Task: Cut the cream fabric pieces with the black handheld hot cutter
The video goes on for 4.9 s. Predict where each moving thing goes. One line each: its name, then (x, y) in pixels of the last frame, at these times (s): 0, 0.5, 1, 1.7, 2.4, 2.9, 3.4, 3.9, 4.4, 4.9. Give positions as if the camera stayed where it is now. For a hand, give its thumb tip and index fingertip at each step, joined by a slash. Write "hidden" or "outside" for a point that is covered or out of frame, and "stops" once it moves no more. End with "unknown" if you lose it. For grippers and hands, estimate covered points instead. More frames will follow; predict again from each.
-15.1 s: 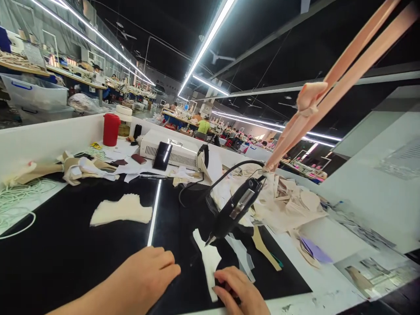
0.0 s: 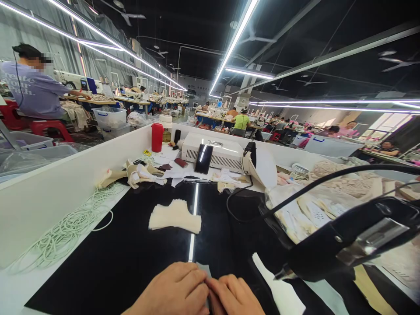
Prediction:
black handheld hot cutter: (348, 241) (348, 241) (317, 241) (275, 241) (271, 240) (265, 239) (256, 234) (277, 240) (297, 249) outside
sheer greyish fabric piece: (204, 282) (208, 288) (218, 303) (216, 306) (217, 306) (216, 305) (216, 303) (217, 304) (217, 306) (215, 309)
left hand: (208, 299)/(206, 295) (211, 307)/(207, 290) (209, 306)/(208, 307) (208, 307)/(206, 304) (208, 308)/(205, 305) unknown

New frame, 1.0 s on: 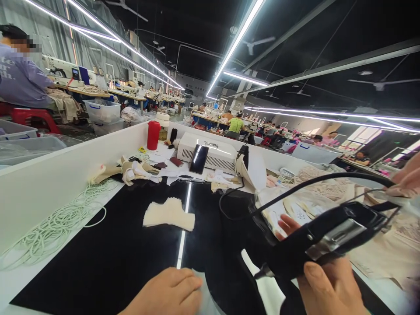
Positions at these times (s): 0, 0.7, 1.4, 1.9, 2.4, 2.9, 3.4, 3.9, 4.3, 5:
black handheld hot cutter: (301, 238) (264, 236) (260, 235) (255, 234) (247, 230) (265, 236) (282, 243) (336, 307) (337, 313) outside
sheer greyish fabric piece: (207, 297) (207, 298) (208, 298) (206, 297) (205, 296) (208, 298) (208, 301) (208, 306) outside outside

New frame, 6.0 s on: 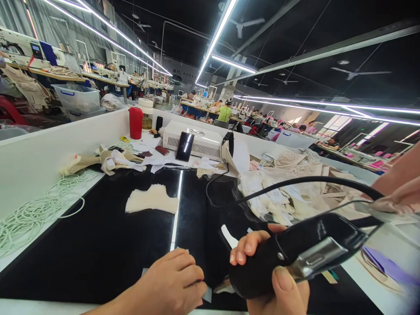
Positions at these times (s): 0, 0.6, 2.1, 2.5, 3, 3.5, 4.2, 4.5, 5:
black handheld hot cutter: (294, 256) (294, 256) (290, 260) (271, 242) (210, 231) (205, 228) (204, 226) (202, 224) (200, 222)
sheer greyish fabric piece: (197, 288) (198, 289) (199, 286) (180, 274) (165, 283) (168, 279) (163, 278) stops
left hand: (206, 294)/(203, 290) (207, 297)/(204, 289) (205, 292)/(206, 284) (156, 282)/(172, 261) (147, 293)/(150, 284) (146, 281)/(149, 282) (139, 276)/(141, 280) (140, 278)/(146, 270) (137, 286)/(151, 268)
right hand: (280, 264)/(271, 231) (279, 261)/(270, 229) (277, 264)/(266, 232) (252, 242)/(250, 219) (186, 237)/(200, 207) (182, 233)/(196, 208) (179, 232)/(193, 207) (178, 228)/(190, 207) (176, 228)/(187, 206)

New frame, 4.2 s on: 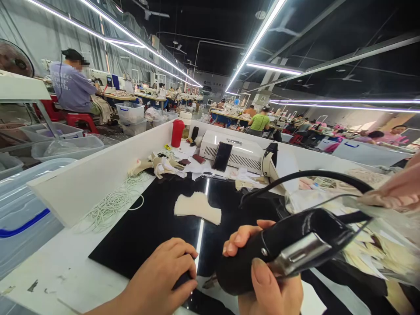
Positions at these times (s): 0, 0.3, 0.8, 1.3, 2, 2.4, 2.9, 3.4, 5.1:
black handheld hot cutter: (283, 251) (280, 249) (274, 245) (273, 244) (285, 250) (312, 257) (345, 266) (294, 236) hidden
sheer greyish fabric piece: (211, 290) (211, 291) (214, 293) (213, 293) (214, 290) (225, 288) (227, 279) (224, 277) (217, 278)
left hand: (187, 280)/(191, 285) (188, 282)/(195, 277) (187, 290)/(200, 276) (186, 280)/(199, 271) (181, 274)/(200, 285) (185, 275)/(202, 287) (209, 287)/(228, 276) (210, 308)/(227, 265) outside/(226, 266)
right hand: (258, 251)/(260, 226) (253, 246)/(257, 225) (245, 245)/(252, 223) (245, 239)/(252, 224) (262, 247)/(262, 225) unknown

